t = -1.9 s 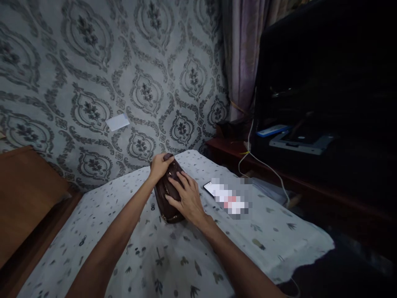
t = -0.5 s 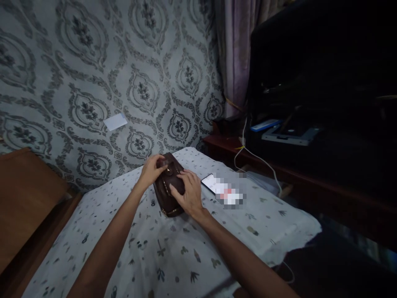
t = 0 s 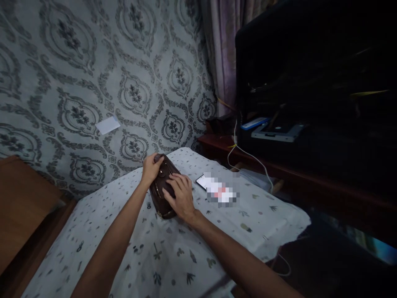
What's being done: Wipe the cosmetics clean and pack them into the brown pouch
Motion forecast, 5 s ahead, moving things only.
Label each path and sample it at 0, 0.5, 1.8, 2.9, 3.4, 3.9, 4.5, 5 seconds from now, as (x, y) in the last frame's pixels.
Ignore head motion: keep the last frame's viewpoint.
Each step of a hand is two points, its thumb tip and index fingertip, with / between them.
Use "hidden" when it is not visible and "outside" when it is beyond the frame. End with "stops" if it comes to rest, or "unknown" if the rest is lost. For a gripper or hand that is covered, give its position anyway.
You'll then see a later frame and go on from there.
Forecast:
left hand: (163, 157)/(161, 162) (163, 157)/(160, 162) (163, 159)/(162, 162) (151, 165)/(149, 171) (153, 166)/(152, 170) (156, 171)/(155, 169) (160, 180)/(162, 167) (161, 179)/(166, 172)
right hand: (165, 187)/(164, 181) (163, 190)/(163, 177) (161, 191)/(162, 177) (163, 190)/(156, 180) (163, 189)/(164, 174) (162, 191)/(163, 178) (163, 189)/(167, 173) (185, 175)/(180, 169)

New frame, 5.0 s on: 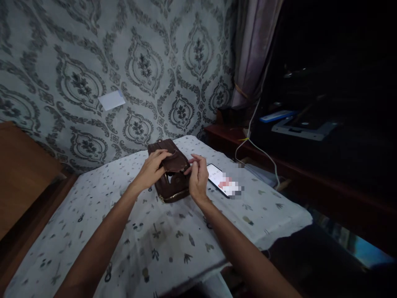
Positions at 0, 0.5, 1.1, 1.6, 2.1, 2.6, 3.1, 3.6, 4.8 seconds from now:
left hand: (168, 164)/(174, 157) (169, 164)/(174, 158) (167, 173)/(174, 162) (175, 174)/(174, 163) (173, 175)/(174, 163) (173, 175)/(173, 164) (161, 159)/(166, 155) (157, 156)/(163, 154) (162, 157)/(162, 161)
right hand: (195, 162)/(190, 155) (186, 165)/(184, 156) (173, 171)/(184, 154) (178, 175)/(175, 157) (181, 171)/(176, 156) (178, 170)/(176, 156) (168, 174)/(173, 160) (168, 172)/(169, 160) (167, 170)/(163, 162)

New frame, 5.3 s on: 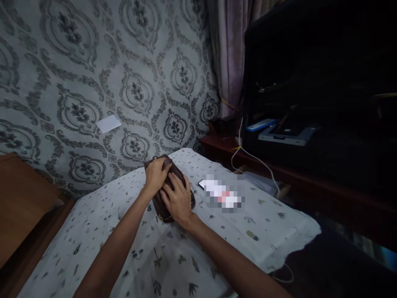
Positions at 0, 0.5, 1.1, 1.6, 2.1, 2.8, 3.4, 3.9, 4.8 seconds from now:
left hand: (169, 163)/(169, 164) (168, 163)/(168, 164) (170, 165)/(170, 168) (170, 166)/(171, 168) (171, 165)/(171, 168) (170, 165)/(170, 168) (170, 166)/(171, 168) (172, 169)/(171, 172) (173, 168)/(171, 173)
right hand: (161, 189)/(160, 183) (161, 189)/(160, 183) (161, 189)/(161, 184) (162, 189)/(161, 182) (164, 191)/(161, 183) (165, 192)/(161, 182) (165, 192)/(162, 182) (165, 192)/(163, 183) (168, 195)/(163, 184)

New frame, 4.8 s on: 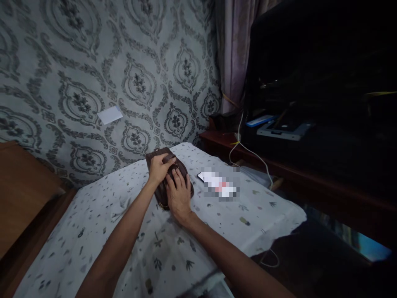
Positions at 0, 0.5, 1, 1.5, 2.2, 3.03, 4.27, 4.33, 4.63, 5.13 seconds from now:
left hand: (175, 159)/(173, 163) (176, 159)/(173, 164) (176, 162)/(175, 165) (156, 166)/(159, 168) (157, 168)/(160, 171) (179, 161)/(178, 163) (178, 160)/(176, 163) (178, 160)/(176, 163) (178, 162)/(177, 164) (177, 168)/(178, 169)

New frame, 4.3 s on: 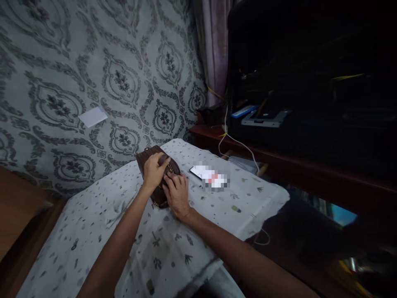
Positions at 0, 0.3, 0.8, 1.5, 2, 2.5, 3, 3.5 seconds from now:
left hand: (168, 158)/(168, 161) (169, 160)/(168, 162) (169, 166)/(169, 167) (146, 172)/(152, 172) (147, 171)/(152, 172) (150, 175)/(156, 175) (151, 178)/(159, 178) (170, 173)/(173, 167)

